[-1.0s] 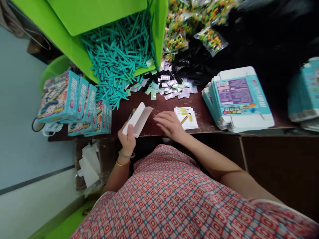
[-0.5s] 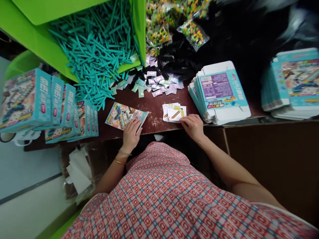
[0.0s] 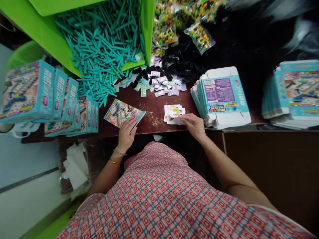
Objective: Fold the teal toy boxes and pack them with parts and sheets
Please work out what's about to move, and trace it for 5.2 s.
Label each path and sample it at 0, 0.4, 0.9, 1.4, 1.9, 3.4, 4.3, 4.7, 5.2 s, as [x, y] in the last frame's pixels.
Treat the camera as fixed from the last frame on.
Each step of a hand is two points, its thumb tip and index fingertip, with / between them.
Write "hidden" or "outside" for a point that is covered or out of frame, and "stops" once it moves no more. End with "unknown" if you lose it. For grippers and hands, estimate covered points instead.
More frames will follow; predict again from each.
teal toy box: [124, 115] [117, 118] [116, 111] [116, 111] [116, 111] [116, 111] [127, 113] [130, 123] [124, 110]
white instruction sheet: [177, 119] [122, 124] hidden hidden hidden hidden hidden hidden hidden
bag of colorful bricks: [200, 37] [200, 37] [197, 32] [129, 94] [113, 103] [105, 121] [161, 98] [119, 123] [119, 113]
black studded plate: hidden hidden hidden [169, 52] [122, 108] [104, 116] [166, 92] [125, 116] hidden
teal plastic stick: hidden hidden hidden hidden hidden [120, 92] [167, 100] [129, 118] hidden
left hand: [136, 127]/[138, 121] [110, 120]/[116, 123] [145, 125]/[141, 116] [132, 100]/[130, 100] [123, 106]/[124, 108] [109, 114]/[112, 117] [146, 126]/[144, 118] [109, 99]/[117, 108] [105, 99]/[112, 111]
right hand: [181, 117]/[179, 119] [130, 127]/[125, 125] [197, 37]/[208, 30] [164, 64]/[162, 63] [128, 112]/[126, 110] [119, 98]/[114, 96] [165, 83]/[166, 69] [129, 124]/[117, 104] [134, 100]/[130, 93]

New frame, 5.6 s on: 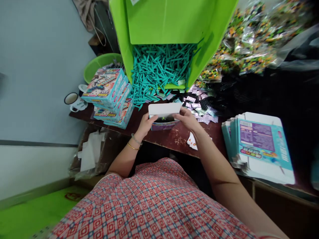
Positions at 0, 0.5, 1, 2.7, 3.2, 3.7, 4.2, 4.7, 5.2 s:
teal toy box: [164, 118] [157, 121] [159, 119] [99, 85] [96, 87] stops
teal toy box: [263, 145] [263, 145] [263, 145] [263, 145] [263, 145] [259, 142] [185, 124] [168, 130] [162, 133]
left hand: [158, 115]/[158, 113] [155, 116]/[160, 113] [157, 124]/[155, 118] [73, 81]/[91, 90] [75, 84]/[83, 86] [156, 117]/[159, 117] [175, 127]/[169, 117] [166, 131]/[162, 126] [155, 122]/[148, 112]
right hand: [172, 112]/[166, 106] [163, 118]/[157, 113] [168, 121]/[160, 114] [117, 91]/[123, 81] [128, 116]/[131, 99] [237, 146]/[241, 138] [181, 124]/[196, 109] [171, 122]/[173, 113] [170, 129]/[169, 122]

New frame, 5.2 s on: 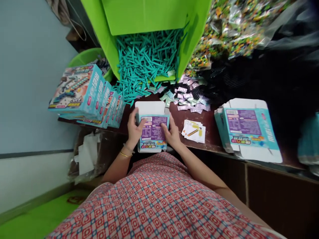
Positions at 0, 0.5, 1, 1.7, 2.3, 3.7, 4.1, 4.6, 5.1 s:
teal toy box: [153, 129] [152, 139] [150, 140] [152, 140] [149, 140] [159, 119] [153, 124] [157, 127] [159, 127]
left hand: [146, 118]/[138, 109] [143, 125]/[143, 119] [143, 126]/[147, 118] unknown
right hand: [162, 124]/[161, 117] [159, 121]/[157, 120] [151, 123]/[148, 121] [153, 129]/[147, 125] [157, 132]/[156, 122] [160, 128]/[154, 124] [196, 140]/[193, 136] [199, 135]/[196, 134] [188, 135]/[183, 132]

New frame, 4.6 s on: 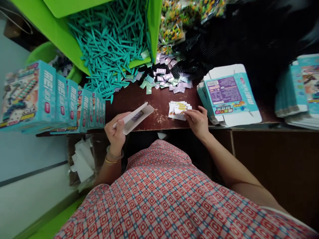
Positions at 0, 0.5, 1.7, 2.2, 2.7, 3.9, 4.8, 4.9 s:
teal toy box: [136, 118] [140, 118] [133, 113] [133, 113] [133, 113] [129, 114] [133, 122] [134, 125]
white instruction sheet: [179, 112] [169, 118] hidden hidden hidden hidden hidden hidden
bag of colorful bricks: hidden hidden hidden [156, 66] [131, 113] [152, 92] [131, 103] [135, 108]
black studded plate: hidden hidden [140, 94] [143, 89] [136, 113] [156, 94] [126, 99] [130, 107]
teal plastic stick: hidden hidden hidden hidden [112, 93] [151, 93] [137, 104] [143, 109]
small bag of colorful bricks: hidden hidden hidden [161, 55] [144, 83] stops
left hand: [121, 119]/[130, 114] [126, 119]/[135, 113] [138, 94]/[139, 89] [134, 84]/[142, 83] [128, 109]/[130, 109] [156, 122]/[150, 108] [118, 98]/[122, 103] [119, 100]/[125, 106]
right hand: [186, 115]/[182, 115] [168, 118]/[164, 116] [152, 63]/[152, 60] [153, 74]/[156, 66] [116, 90]/[114, 92] [158, 94]/[161, 94] [144, 109]/[132, 93] [143, 113]/[127, 98]

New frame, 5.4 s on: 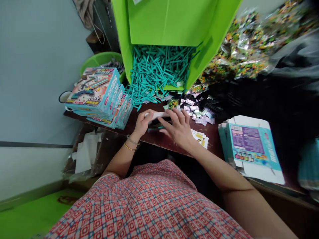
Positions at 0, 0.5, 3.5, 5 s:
teal toy box: [159, 121] [161, 118] [94, 77] [94, 77]
teal toy box: [253, 146] [253, 146] hidden [177, 124]
left hand: [154, 111]/[158, 115] [153, 119]/[153, 118] [187, 147]/[183, 129] [171, 123]/[161, 104]
right hand: [162, 127]/[158, 117] [172, 112]/[167, 105] unknown

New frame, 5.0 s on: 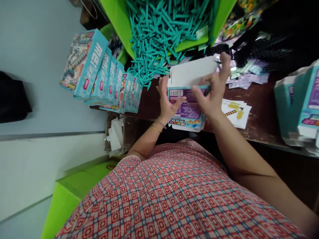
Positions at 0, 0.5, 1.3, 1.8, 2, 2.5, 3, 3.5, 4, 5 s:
teal toy box: [188, 96] [190, 98] [171, 122] [168, 125] [169, 125] [171, 125] [171, 126] [172, 127] [173, 126] [180, 89]
flat teal toy box: [189, 100] [195, 101] [175, 98] stops
left hand: [184, 96]/[168, 74] [180, 95]/[172, 87] [150, 105]/[151, 106] [156, 112]/[157, 109] [159, 113]/[160, 109] [162, 114]/[164, 105] [156, 111]/[160, 106] [159, 119]/[162, 108] [163, 118]/[161, 111] [200, 107]/[197, 92]
right hand: [188, 88]/[194, 82] [199, 87]/[218, 60] [179, 123]/[176, 118] [177, 114]/[174, 109] [181, 109]/[178, 117] [173, 110]/[170, 109] [169, 113]/[162, 110] [173, 115]/[164, 112] [179, 118]/[179, 108] [241, 76]/[241, 84]

